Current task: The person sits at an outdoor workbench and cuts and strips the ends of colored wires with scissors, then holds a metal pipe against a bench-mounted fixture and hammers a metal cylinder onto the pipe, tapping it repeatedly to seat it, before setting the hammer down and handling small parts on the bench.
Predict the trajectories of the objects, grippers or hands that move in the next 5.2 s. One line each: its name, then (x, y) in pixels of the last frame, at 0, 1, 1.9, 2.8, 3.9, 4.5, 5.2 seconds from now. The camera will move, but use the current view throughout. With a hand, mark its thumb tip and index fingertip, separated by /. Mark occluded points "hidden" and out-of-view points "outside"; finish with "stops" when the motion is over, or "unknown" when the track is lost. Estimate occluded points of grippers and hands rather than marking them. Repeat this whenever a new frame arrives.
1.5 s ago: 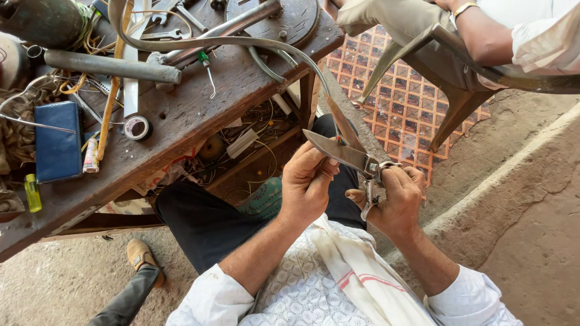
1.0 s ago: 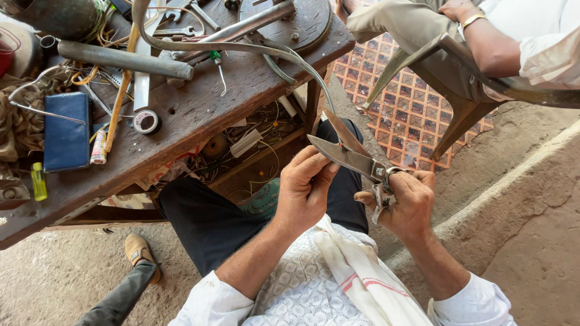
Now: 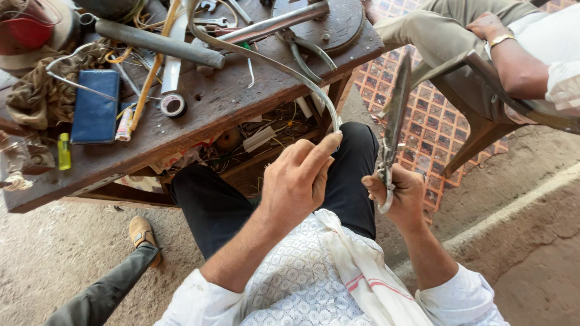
large metal scissors: (390, 143) (415, 122) (300, 80) (387, 144) (368, 156) (408, 114) (356, 186)
grey cable with colored wires: (267, 62) (241, 78) (162, 119) (177, 98) (180, 105) (179, 102) (227, 95)
left hand: (329, 163)/(335, 134) (292, 166)/(311, 141) (321, 214)/(302, 202) (290, 160)/(318, 170) (293, 164)/(312, 178) (287, 145)/(308, 167) (312, 178)/(324, 165)
right hand: (365, 180)/(374, 185) (328, 147)/(348, 149) (302, 167)/(312, 144) (347, 174)/(367, 130) (413, 120)/(414, 101) (402, 135)/(443, 129) (341, 224)/(367, 193)

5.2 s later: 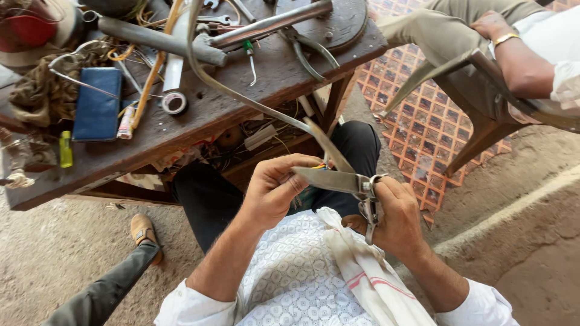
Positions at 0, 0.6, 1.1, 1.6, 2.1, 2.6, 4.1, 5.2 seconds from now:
large metal scissors: (355, 184) (353, 183) (355, 180) (279, 148) (221, 172) (236, 175) (207, 195) (252, 83)
grey cable with colored wires: (227, 91) (252, 87) (248, 89) (216, 132) (165, 181) (56, 231) (56, 207) (146, 101)
left hand: (311, 175)/(323, 162) (331, 181)/(335, 167) (326, 183)/(330, 171) (243, 191)/(249, 207) (197, 243)/(212, 227) (151, 266)/(131, 247) (164, 265)/(167, 247) (205, 231)/(214, 219)
right hand: (340, 222)/(366, 191) (334, 215)/(365, 198) (337, 210)/(358, 209) (278, 188)/(297, 178) (231, 212)/(247, 197) (222, 218)/(241, 194) (207, 199)/(207, 185) (268, 114)/(289, 95)

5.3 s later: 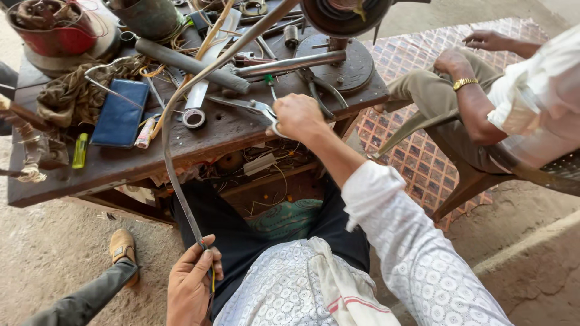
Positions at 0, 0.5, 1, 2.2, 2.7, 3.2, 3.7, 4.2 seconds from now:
grey cable with colored wires: (169, 113) (186, 117) (228, 94) (222, 110) (229, 130) (221, 144) (236, 136) (243, 137)
left hand: (206, 252)/(212, 238) (223, 237)/(225, 244) (215, 252)/(214, 248) (232, 261)/(232, 259) (209, 243)/(210, 250) (201, 258)/(210, 268) (196, 278)/(205, 283) (180, 287)/(189, 294)
right hand: (267, 133)/(282, 118) (226, 216)/(214, 211) (230, 238)/(230, 225) (235, 240)/(234, 229) (215, 217)/(215, 202) (208, 219)/(209, 201) (215, 196)/(219, 180) (222, 198)/(225, 182)

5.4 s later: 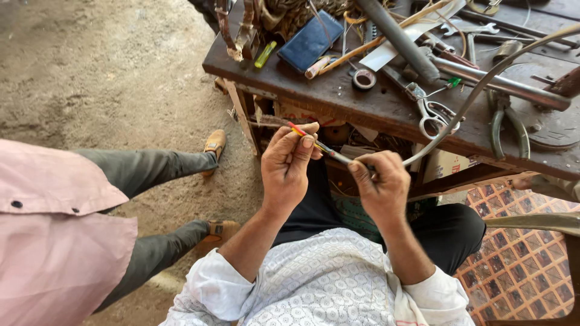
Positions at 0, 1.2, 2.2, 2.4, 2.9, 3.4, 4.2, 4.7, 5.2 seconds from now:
large metal scissors: (420, 98) (426, 108) (435, 188) (445, 177) (454, 165) (445, 169) (483, 159) (487, 120) (492, 113)
grey cable with colored wires: (458, 116) (446, 87) (476, 61) (486, 46) (484, 28) (463, 29) (419, 84) (423, 94) (444, 101)
left hand: (310, 139)/(315, 129) (376, 145)/(388, 146) (449, 136)/(445, 142) (465, 136)/(464, 136) (467, 125)/(471, 123) (458, 122)/(455, 119) (325, 170)/(329, 149) (309, 179)/(312, 151) (341, 182)/(353, 127)
right hand: (348, 163)/(356, 162) (438, 140)/(447, 126) (431, 231)/(434, 222) (437, 218)/(439, 219) (442, 197)/(439, 203) (436, 194)/(429, 202) (465, 175)/(497, 174) (482, 125)/(493, 107) (348, 204)/(357, 185)

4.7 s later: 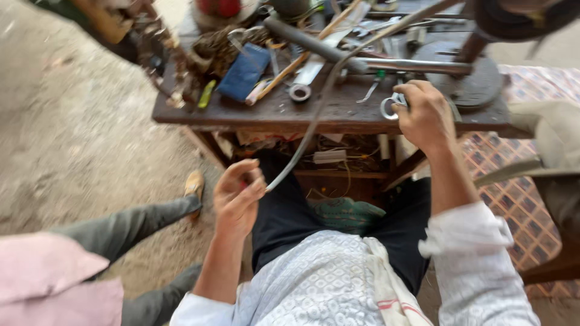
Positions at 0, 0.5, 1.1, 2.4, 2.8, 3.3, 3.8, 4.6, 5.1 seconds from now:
grey cable with colored wires: (328, 91) (340, 92) (352, 121) (354, 114) (351, 100) (350, 97) (366, 94) (354, 99) (341, 92)
left hand: (258, 188)/(254, 163) (277, 182)/(274, 133) (280, 177)/(288, 162) (271, 190)/(268, 183) (276, 184)/(280, 188) (314, 202)/(314, 184) (302, 197)/(305, 195) (306, 190)/(307, 186) (314, 188)/(306, 178)
right hand: (393, 102)/(396, 85) (299, 200)/(300, 181) (306, 204)/(304, 197) (288, 202)/(282, 203) (297, 192)/(299, 186) (320, 195)/(320, 198) (320, 198)/(318, 184) (321, 183)/(324, 176) (323, 182)/(320, 180)

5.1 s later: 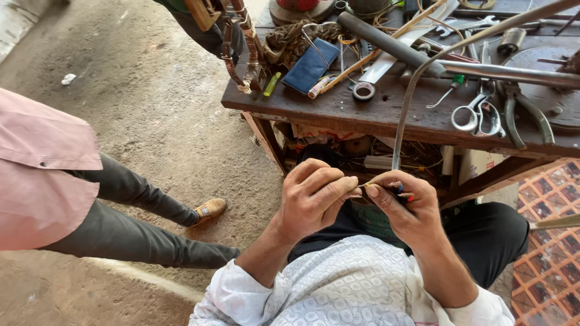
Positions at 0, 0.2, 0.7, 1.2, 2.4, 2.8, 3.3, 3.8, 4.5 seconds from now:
grey cable with colored wires: (408, 95) (417, 91) (405, 100) (409, 115) (413, 115) (405, 109) (448, 76) (441, 69) (451, 76)
left hand: (359, 194)/(353, 182) (351, 193)/(350, 193) (349, 204)/(343, 192) (326, 209)/(333, 222) (302, 194)/(290, 160) (310, 193)/(305, 179) (338, 171)/(339, 170) (367, 152)/(373, 122) (342, 170)/(350, 187)
right hand: (370, 190)/(368, 187) (368, 187)/(370, 181) (356, 198)/(356, 196) (351, 208)/(357, 197) (342, 207)/(360, 204) (333, 207)/(328, 194) (374, 151)/(358, 136) (397, 152)/(396, 147) (381, 150)/(378, 143)

